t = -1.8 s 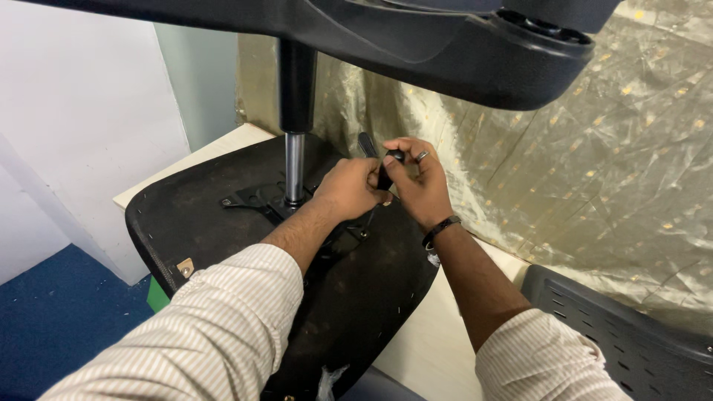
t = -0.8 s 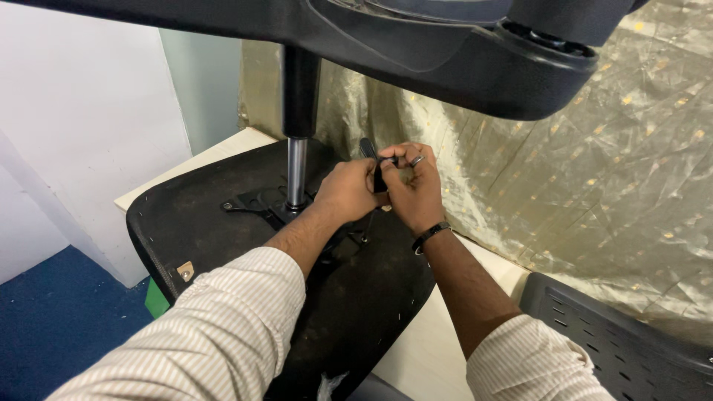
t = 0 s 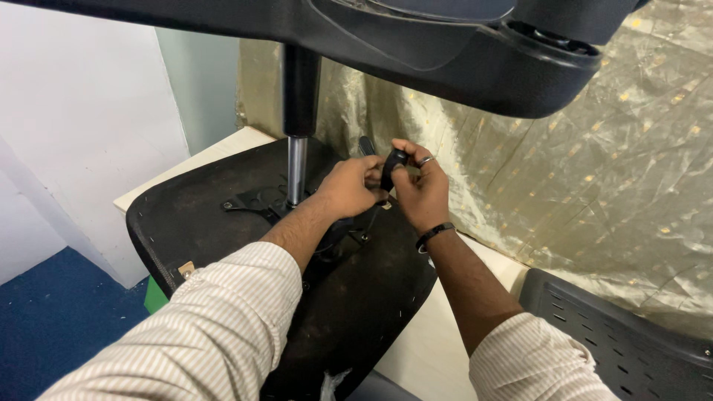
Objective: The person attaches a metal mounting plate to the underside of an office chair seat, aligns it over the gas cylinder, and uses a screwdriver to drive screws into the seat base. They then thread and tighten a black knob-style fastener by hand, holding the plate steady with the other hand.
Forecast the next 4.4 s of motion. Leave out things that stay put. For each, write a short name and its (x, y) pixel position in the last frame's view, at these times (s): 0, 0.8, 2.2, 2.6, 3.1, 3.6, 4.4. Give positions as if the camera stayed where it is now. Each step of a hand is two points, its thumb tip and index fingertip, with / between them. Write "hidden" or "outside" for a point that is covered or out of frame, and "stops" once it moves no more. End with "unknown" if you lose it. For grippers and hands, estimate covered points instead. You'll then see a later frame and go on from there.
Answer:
left hand: (386, 197)/(387, 169) (393, 200)/(373, 185) (394, 195)/(383, 176) (393, 194)/(381, 172) (392, 196)/(385, 182) stops

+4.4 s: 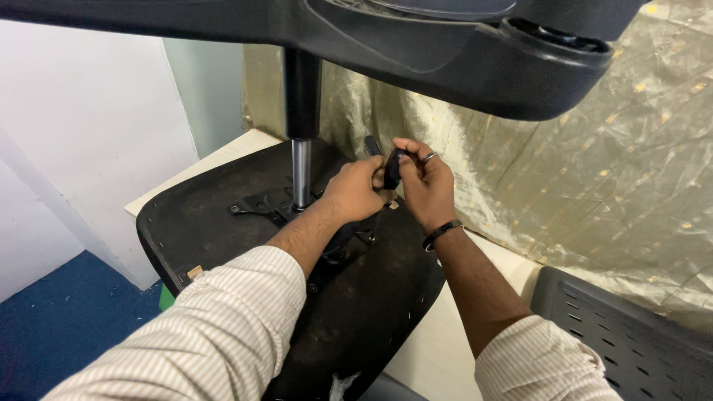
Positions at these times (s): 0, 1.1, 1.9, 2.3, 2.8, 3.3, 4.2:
left hand: (395, 198)/(387, 178) (395, 200)/(381, 179) (390, 192)/(375, 171) (393, 193)/(378, 167) (393, 196)/(377, 170) (394, 197)/(379, 176) (393, 200)/(380, 186)
right hand: (402, 157)/(397, 143) (393, 160)/(396, 150) (383, 160)/(384, 147) (381, 160)/(385, 152) (387, 156)/(393, 146) (396, 157)/(398, 141) (395, 160)/(395, 142)

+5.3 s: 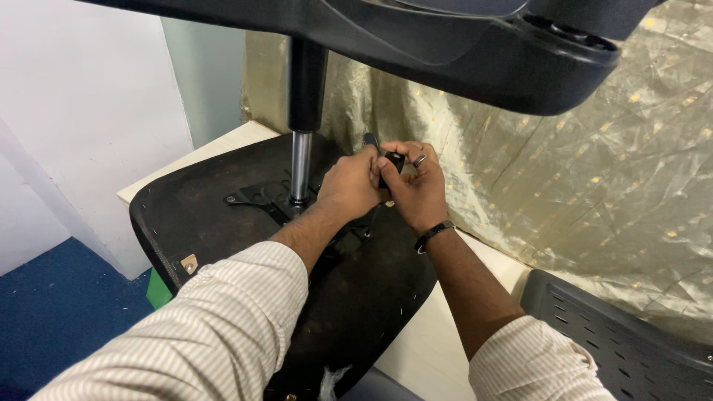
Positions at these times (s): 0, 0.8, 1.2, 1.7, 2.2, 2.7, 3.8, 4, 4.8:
left hand: (393, 194)/(375, 173) (394, 202)/(377, 185) (395, 195)/(385, 182) (394, 197)/(387, 180) (392, 197)/(385, 182) (397, 192)/(387, 185) (397, 201)/(382, 181) (394, 195)/(386, 178) (395, 201)/(380, 181)
right hand: (386, 161)/(385, 149) (396, 158)/(393, 144) (392, 156)/(395, 141) (394, 156)/(392, 141) (398, 154)/(400, 141) (397, 159)/(396, 144) (388, 160)/(392, 144) (391, 158)/(393, 139) (394, 157)/(393, 145)

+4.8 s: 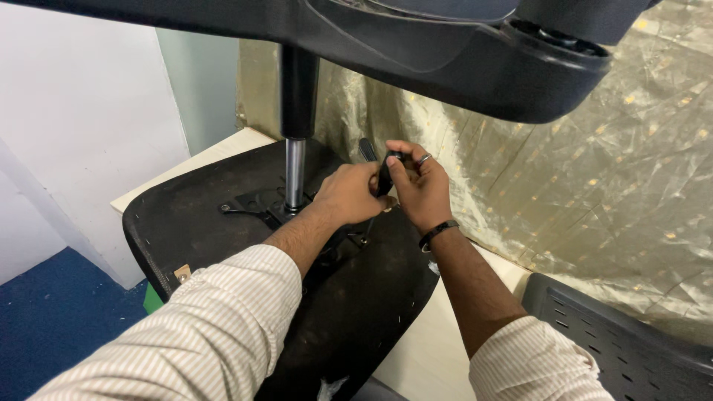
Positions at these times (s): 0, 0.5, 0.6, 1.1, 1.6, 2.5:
left hand: (392, 206)/(377, 185) (391, 205)/(378, 186) (391, 203)/(373, 189) (390, 203)/(372, 190) (391, 202)/(367, 188) (387, 188)/(372, 189)

